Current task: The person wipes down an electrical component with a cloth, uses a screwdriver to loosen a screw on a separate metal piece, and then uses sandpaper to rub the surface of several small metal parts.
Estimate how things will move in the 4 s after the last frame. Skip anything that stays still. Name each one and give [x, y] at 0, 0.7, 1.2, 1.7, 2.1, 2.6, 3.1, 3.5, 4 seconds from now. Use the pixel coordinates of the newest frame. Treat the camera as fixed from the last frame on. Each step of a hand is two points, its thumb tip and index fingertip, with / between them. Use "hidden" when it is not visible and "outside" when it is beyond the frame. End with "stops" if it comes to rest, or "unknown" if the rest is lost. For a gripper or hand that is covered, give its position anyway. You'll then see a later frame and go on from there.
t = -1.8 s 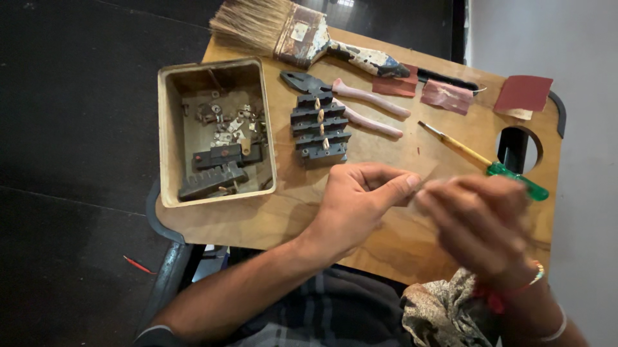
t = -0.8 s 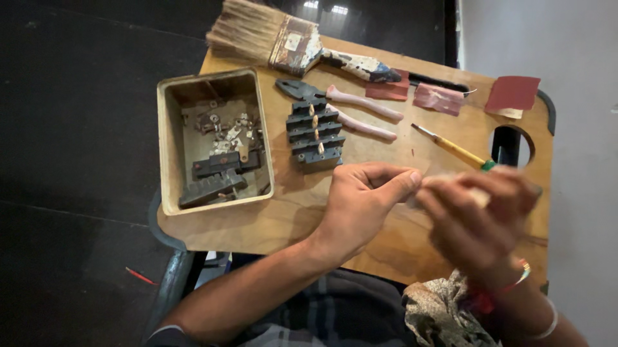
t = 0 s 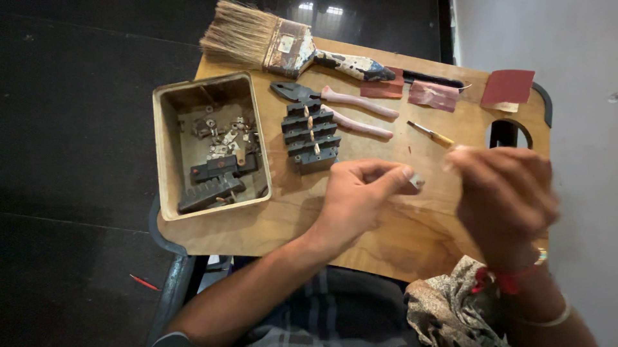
small metal contact piece: [416, 181] [401, 165] [405, 168] [403, 173] hidden hidden hidden hidden [405, 175]
reddish sandpaper piece: [454, 154] [436, 176] [420, 165] [418, 166] [417, 156] [430, 157] [429, 164] [431, 157] [438, 168]
left hand: [407, 172]/[416, 174] [399, 173]/[392, 166] [395, 175]/[394, 173] [396, 171]/[400, 170] [396, 166]/[397, 167] [395, 169]/[397, 169] stops
right hand: [457, 158]/[454, 156] [442, 196]/[428, 179] [424, 200]/[406, 176] [420, 201]/[406, 178] [416, 201]/[407, 174] [420, 191]/[410, 167] [419, 194]/[406, 172] [413, 189]/[406, 174] [421, 202]/[410, 181]

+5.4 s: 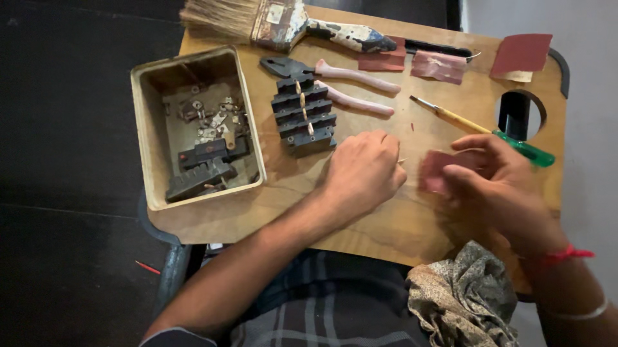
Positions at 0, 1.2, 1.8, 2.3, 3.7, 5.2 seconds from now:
small metal contact piece: [402, 161] [474, 162] [434, 146] hidden hidden hidden
reddish sandpaper piece: [444, 173] [443, 155] [424, 149] [425, 153] [428, 169] [415, 170]
left hand: [399, 167]/[387, 155] [437, 168]/[429, 147] [416, 140]/[442, 131] [430, 160]/[449, 137] [422, 164]/[445, 151] [409, 162]/[432, 155]
right hand: [453, 167]/[455, 147] [472, 170]/[478, 155] [448, 156]/[440, 148] [442, 160]/[457, 141] [450, 165]/[443, 146] [443, 168]/[440, 156]

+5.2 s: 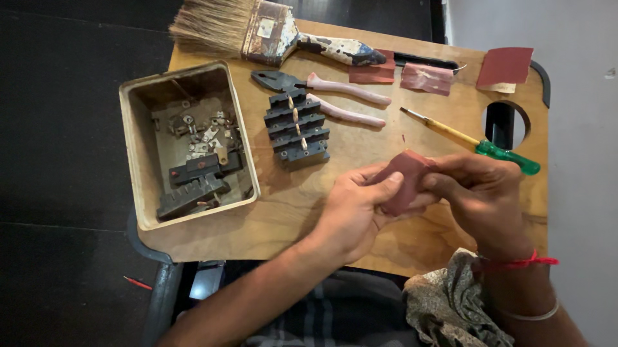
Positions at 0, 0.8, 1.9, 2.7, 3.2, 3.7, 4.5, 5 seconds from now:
small metal contact piece: hidden [427, 167] [392, 177] [374, 182] [374, 182] [374, 182] hidden hidden
reddish sandpaper piece: [404, 181] [386, 170] [423, 158] [421, 178] [425, 178] [423, 179] [409, 167] [438, 170]
green-handled screwdriver: [471, 141] [471, 141] [471, 141] [471, 141] [471, 141] [471, 141] [470, 143] [454, 152]
left hand: [397, 174]/[419, 166] [384, 168]/[389, 151] [382, 178]/[378, 173] [414, 173]/[415, 146] [422, 171]/[423, 148] [411, 184]/[413, 152] [402, 183]/[397, 154] [409, 186]/[431, 160]
right hand: [430, 178]/[427, 166] [445, 167]/[437, 149] [446, 163]/[445, 149] [449, 181]/[454, 155] [435, 192]/[448, 154] [449, 179]/[454, 159] [477, 152]/[483, 137] [462, 159]/[464, 147]

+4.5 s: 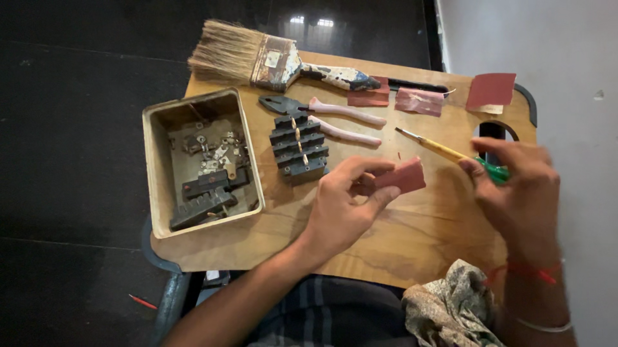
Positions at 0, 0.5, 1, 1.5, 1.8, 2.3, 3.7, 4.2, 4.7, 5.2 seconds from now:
reddish sandpaper piece: [402, 177] [427, 180] [423, 175] [422, 172] [422, 172] [428, 183] [419, 160] [437, 172] [438, 172] [435, 176]
green-handled screwdriver: [456, 155] [441, 163] [466, 171] [463, 189] [461, 200] hidden hidden hidden hidden hidden
left hand: [396, 192]/[390, 166] [402, 195]/[420, 171] [400, 181]/[411, 167] [405, 184]/[411, 166] [412, 195]/[419, 177] [409, 189]/[412, 173] [412, 175]/[400, 175] [412, 178]/[409, 169] [411, 180]/[424, 157] [408, 177]/[405, 171]
right hand: [467, 164]/[472, 150] [454, 171]/[454, 160] [451, 176]/[439, 162] [445, 183]/[441, 174] [437, 197]/[441, 180] [434, 183]/[445, 183] [433, 174]/[441, 176] [438, 180]/[454, 171] [444, 171]/[456, 169] [449, 179]/[461, 177]

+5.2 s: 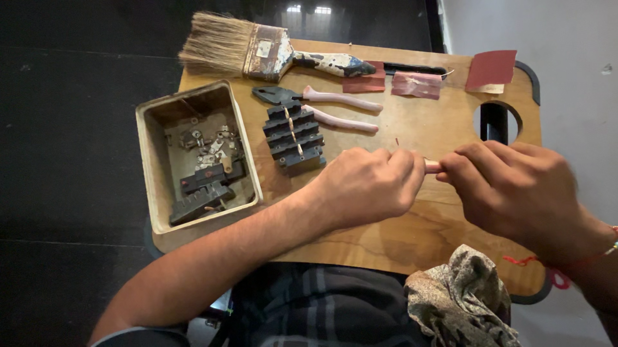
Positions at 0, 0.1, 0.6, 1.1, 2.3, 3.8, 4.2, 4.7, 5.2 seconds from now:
reddish sandpaper piece: [432, 167] [430, 167] [430, 171] [431, 171] [455, 155] [413, 172] [399, 171] [433, 165] [425, 152]
green-handled screwdriver: hidden hidden hidden hidden [462, 169] [413, 172] [401, 174] [434, 178] [426, 169]
left hand: [404, 168]/[399, 162] [402, 170]/[401, 160] [396, 168]/[405, 148] [419, 182]/[396, 177] [388, 191]/[370, 176] [402, 180]/[404, 163] [396, 176]/[405, 172] [397, 178]/[393, 169] [395, 190]/[404, 179]
right hand: [446, 169]/[459, 167] [443, 177]/[454, 163] [443, 172]/[452, 169] [440, 177]/[455, 166] [460, 165]/[449, 154] [409, 181]/[421, 170] [404, 193]/[413, 175] [435, 183]/[419, 179] [423, 168]/[408, 177]

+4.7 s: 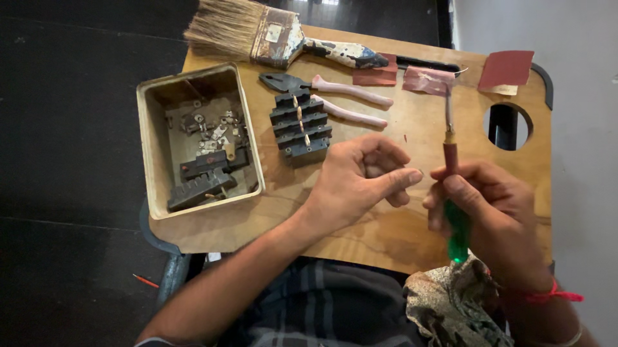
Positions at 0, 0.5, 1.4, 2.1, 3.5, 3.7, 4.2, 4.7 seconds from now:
small metal contact piece: hidden [423, 170] [417, 145] [412, 148] [437, 136] [442, 133] [436, 133] hidden
reddish sandpaper piece: [451, 161] [445, 147] [427, 142] [424, 147] [456, 120] [454, 128] [445, 143] [434, 150]
green-handled screwdriver: [452, 173] [445, 164] [427, 155] [425, 169] [446, 150] [445, 154] [438, 168] [429, 176]
left hand: [415, 173]/[410, 163] [412, 184]/[420, 174] [414, 153]/[415, 164] [409, 154]/[417, 159] [431, 140]/[436, 143] [433, 141]/[440, 144] [426, 142]/[433, 147] [414, 134]/[419, 142]
right hand: [453, 179]/[435, 175] [442, 163]/[425, 172] [430, 167]/[431, 154] [427, 174]/[428, 154] [441, 154]/[448, 136] [447, 154]/[453, 141] [447, 168]/[450, 149] [435, 176]/[440, 155]

